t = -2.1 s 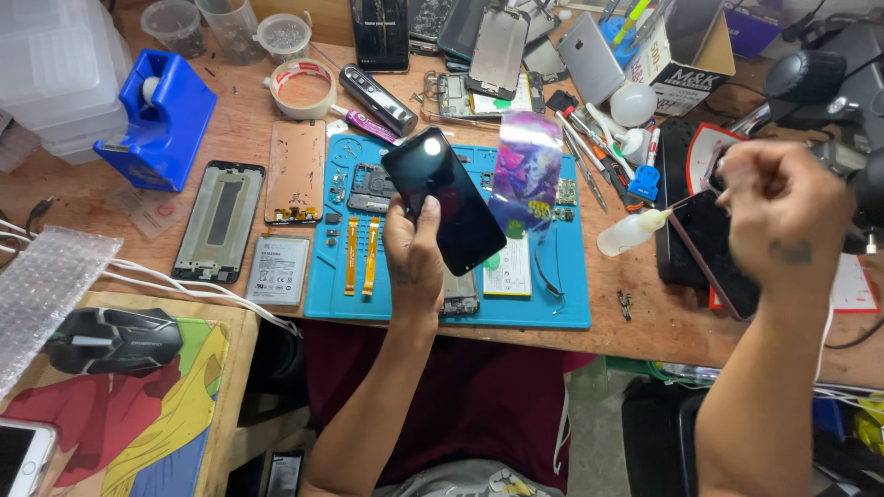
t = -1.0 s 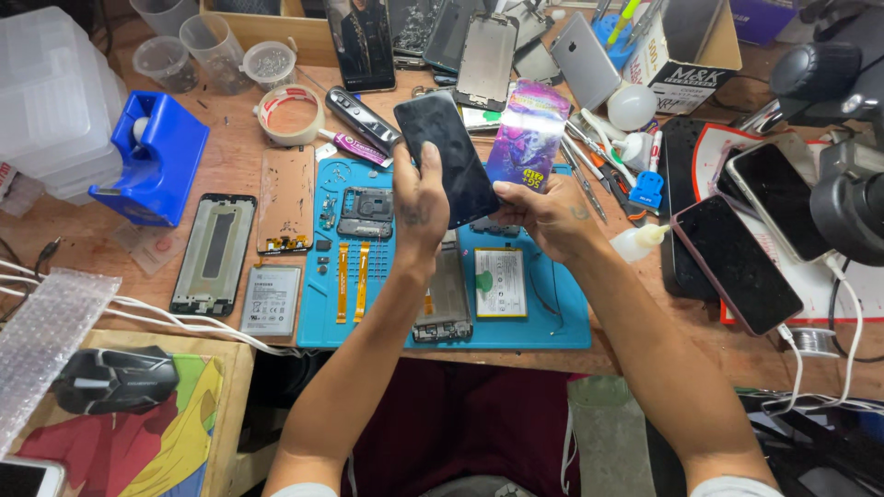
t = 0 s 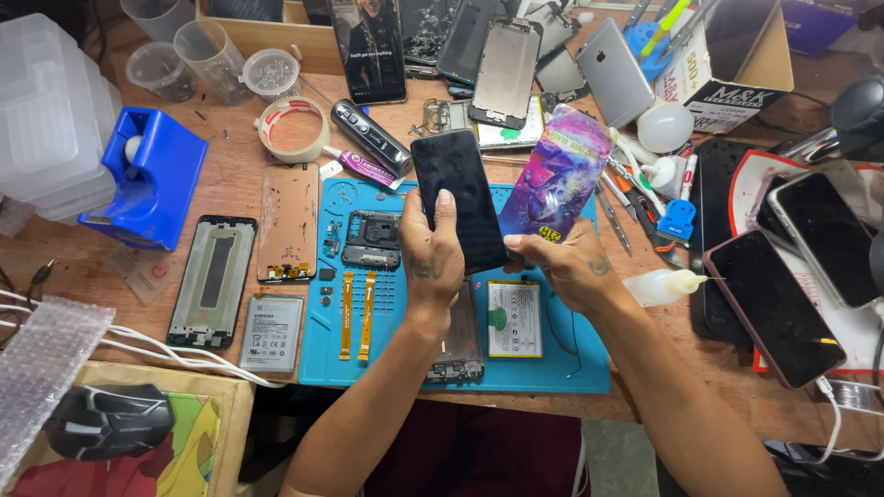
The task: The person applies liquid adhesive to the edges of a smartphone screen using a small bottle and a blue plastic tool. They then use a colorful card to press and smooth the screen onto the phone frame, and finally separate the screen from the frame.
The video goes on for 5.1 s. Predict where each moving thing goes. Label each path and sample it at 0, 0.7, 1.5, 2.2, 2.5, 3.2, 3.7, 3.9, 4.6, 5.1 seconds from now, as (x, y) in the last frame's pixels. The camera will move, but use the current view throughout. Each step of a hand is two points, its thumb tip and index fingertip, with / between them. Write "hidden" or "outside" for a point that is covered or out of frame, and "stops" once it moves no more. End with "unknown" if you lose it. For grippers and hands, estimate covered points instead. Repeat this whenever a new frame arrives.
black smartphone screen assembly: (459, 202) (460, 204) (458, 204) (450, 197) (451, 198) (444, 197) (447, 195) (440, 195) (434, 196) (442, 197)
left hand: (443, 189)/(456, 189) (443, 191)/(457, 193) (443, 192)/(455, 194) (430, 190)/(441, 187) (432, 192)/(441, 188) (426, 193)/(435, 185) (429, 186)/(438, 182) (420, 190)/(430, 183) (413, 194)/(423, 190) (422, 189)/(433, 186)
right hand: (511, 239)/(523, 243) (508, 249)/(515, 241) (504, 258)/(512, 248) (502, 249)/(507, 251) (501, 253)/(508, 253) (498, 253)/(506, 256) (496, 251)/(505, 253) (495, 245)/(502, 249) (494, 248)/(498, 256) (492, 257)/(501, 270)

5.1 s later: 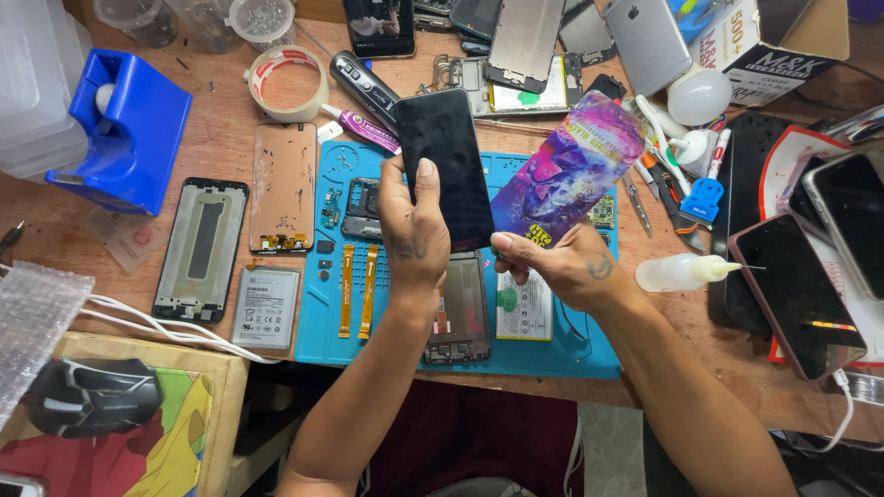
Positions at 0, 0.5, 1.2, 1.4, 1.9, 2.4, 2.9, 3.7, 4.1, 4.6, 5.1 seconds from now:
colorful purple plastic card: (568, 173) (571, 171) (568, 178) (569, 175) (575, 180) (576, 182) (576, 184) (578, 186) (572, 185) (579, 187) (580, 188)
left hand: (424, 160)/(436, 157) (417, 162)/(430, 162) (426, 165)/(439, 159) (420, 161)/(436, 160) (419, 167)/(432, 165) (409, 184)/(416, 170) (416, 174)/(429, 166) (416, 175)/(429, 166) (424, 171)/(440, 162) (411, 182)/(418, 165) (427, 177)/(439, 171)
right hand: (499, 239)/(507, 252) (500, 235)/(503, 245) (498, 246)/(507, 262) (499, 242)/(503, 256) (499, 243)/(502, 260) (498, 239)/(493, 256) (498, 249)/(497, 269) (495, 253)/(500, 273) (493, 257)/(503, 276) (495, 246)/(488, 260) (494, 257)/(504, 275)

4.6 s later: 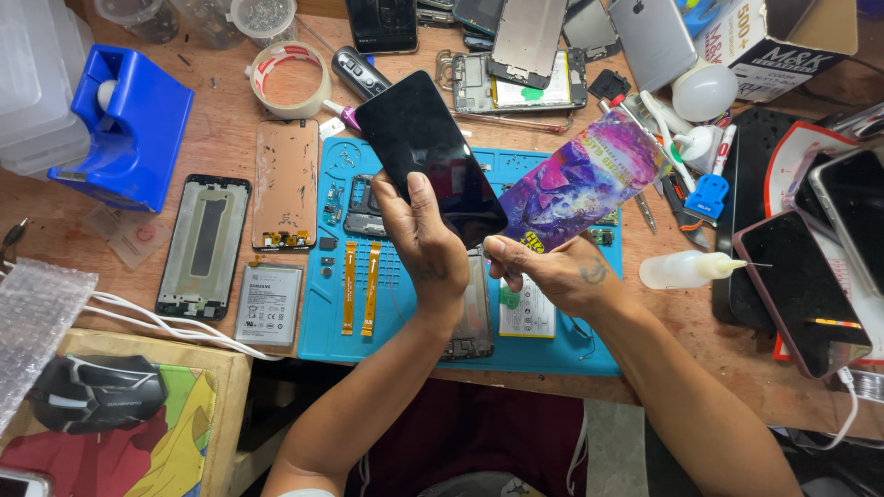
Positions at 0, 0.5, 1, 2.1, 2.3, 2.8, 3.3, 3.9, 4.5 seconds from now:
black smartphone screen assembly: (432, 162) (448, 166) (441, 164) (448, 167) (439, 163) (442, 166) (442, 165) (432, 168) (415, 182)
colorful purple plastic card: (581, 182) (583, 183) (569, 182) (570, 186) (568, 187) (575, 190) (569, 191) (566, 194) (552, 197)
left hand: (413, 177)/(420, 159) (428, 171)/(441, 166) (423, 164)/(432, 146) (428, 163)/(441, 149) (421, 170)/(432, 152) (427, 174)/(435, 155) (427, 174)/(436, 158) (396, 178)/(445, 150) (361, 185)/(445, 165)
right hand: (496, 241)/(489, 256) (496, 252)/(505, 271) (492, 251)/(495, 265) (494, 255)/(498, 211) (495, 253)/(495, 187) (493, 255)/(493, 199) (488, 261)/(497, 188) (482, 262)/(482, 278) (475, 265)/(484, 286)

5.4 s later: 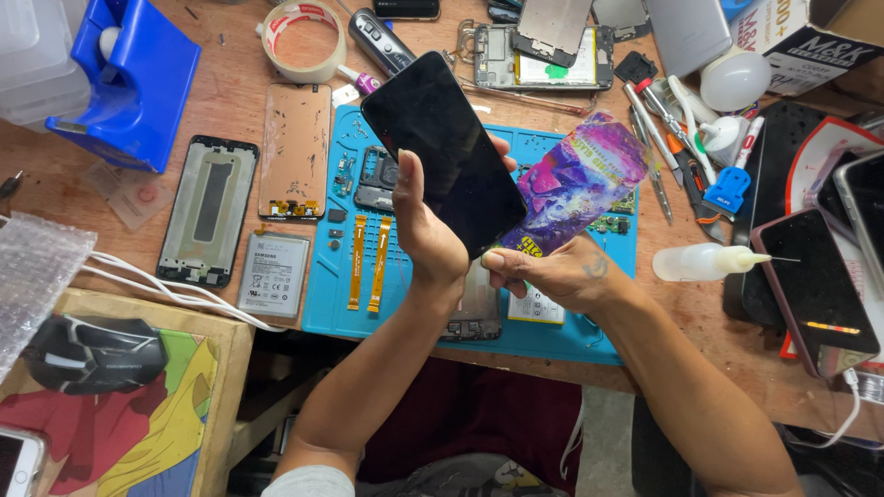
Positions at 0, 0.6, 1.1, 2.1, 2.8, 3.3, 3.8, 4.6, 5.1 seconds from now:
black smartphone screen assembly: (445, 153) (445, 151) (438, 151) (478, 147) (515, 156) (515, 158) (514, 158) (511, 156) (516, 143)
colorful purple plastic card: (576, 186) (574, 191) (569, 187) (611, 126) (604, 113) (607, 153) (592, 169) (578, 181) (582, 171)
left hand: (396, 153)/(480, 142) (403, 158)/(479, 137) (398, 167)/(452, 109) (390, 169)/(439, 113) (420, 136)/(481, 119) (409, 147)/(482, 127) (400, 153)/(485, 128) (397, 160)/(478, 131) (392, 142)/(471, 123)
right hand: (490, 256)/(491, 267) (483, 256)/(485, 257) (490, 256)/(492, 271) (547, 209)/(537, 220) (570, 178)/(561, 189) (530, 219)/(528, 197) (514, 234)/(509, 230) (494, 251)/(491, 260) (513, 229)/(508, 236)

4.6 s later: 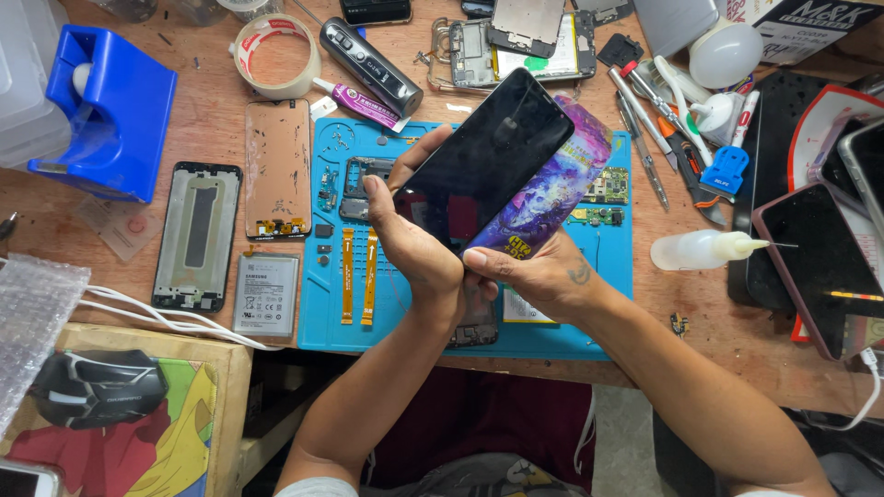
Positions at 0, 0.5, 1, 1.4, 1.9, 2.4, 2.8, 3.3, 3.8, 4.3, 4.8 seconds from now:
black smartphone screen assembly: (481, 162) (485, 148) (504, 150) (523, 160) (530, 179) (510, 157) (506, 182) (501, 192) (511, 159) (500, 170) (497, 170)
colorful purple plastic card: (552, 179) (556, 169) (568, 176) (573, 188) (553, 212) (523, 157) (538, 154) (534, 162) (541, 136) (530, 143) (531, 150)
left hand: (365, 178)/(446, 139) (359, 160)/(439, 132) (379, 151)/(455, 137) (395, 144)/(472, 143) (393, 140)/(472, 155) (443, 144)/(448, 147) (447, 153)/(451, 162) (380, 138)/(441, 138) (571, 251)/(457, 99) (578, 248)/(446, 89) (575, 242)/(433, 86)
right hand: (474, 257)/(474, 266) (491, 234)/(489, 240) (500, 243)/(500, 252) (510, 254)/(509, 248) (527, 267)/(511, 249) (560, 185)/(566, 187) (613, 146)/(609, 150) (610, 148)/(566, 165) (607, 165)/(591, 183) (577, 189)/(566, 191) (576, 184)/(567, 185)

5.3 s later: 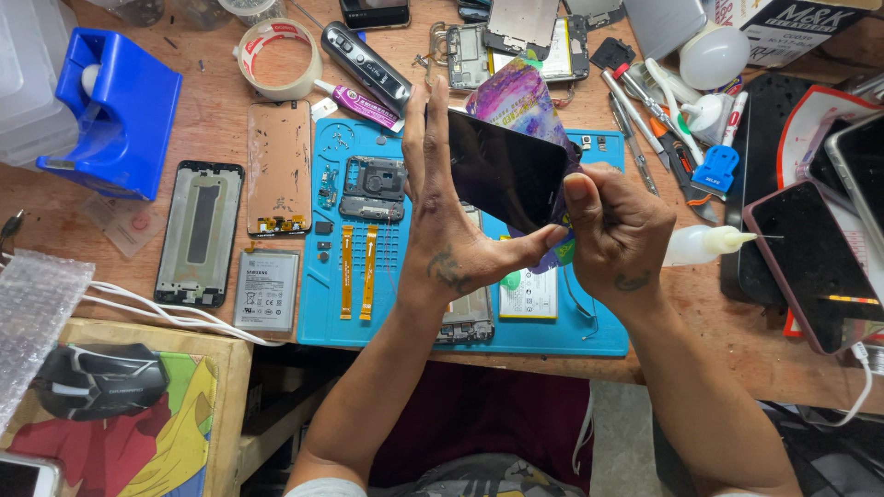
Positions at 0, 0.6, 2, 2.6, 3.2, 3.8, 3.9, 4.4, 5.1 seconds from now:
black smartphone screen assembly: (492, 168) (487, 166) (477, 164) (467, 159) (453, 147) (466, 146) (492, 150) (530, 175) (514, 144)
colorful purple plastic card: (528, 149) (530, 153) (538, 159) (538, 156) (543, 153) (547, 153) (550, 156) (562, 162) (678, 151)
left hand: (569, 239)/(427, 87) (559, 243)/(428, 93) (523, 241)/(436, 99) (492, 233)/(439, 97) (392, 196)/(414, 99) (450, 211)/(441, 105) (527, 224)/(460, 100) (540, 220)/(485, 101) (533, 233)/(482, 151)
right hand: (572, 181)/(565, 182) (577, 176)/(569, 171) (586, 169)/(578, 171) (591, 167)/(579, 167) (604, 160)/(590, 169) (604, 158)/(591, 169) (605, 156)/(592, 169) (618, 165)/(603, 173) (758, 151)/(742, 155)

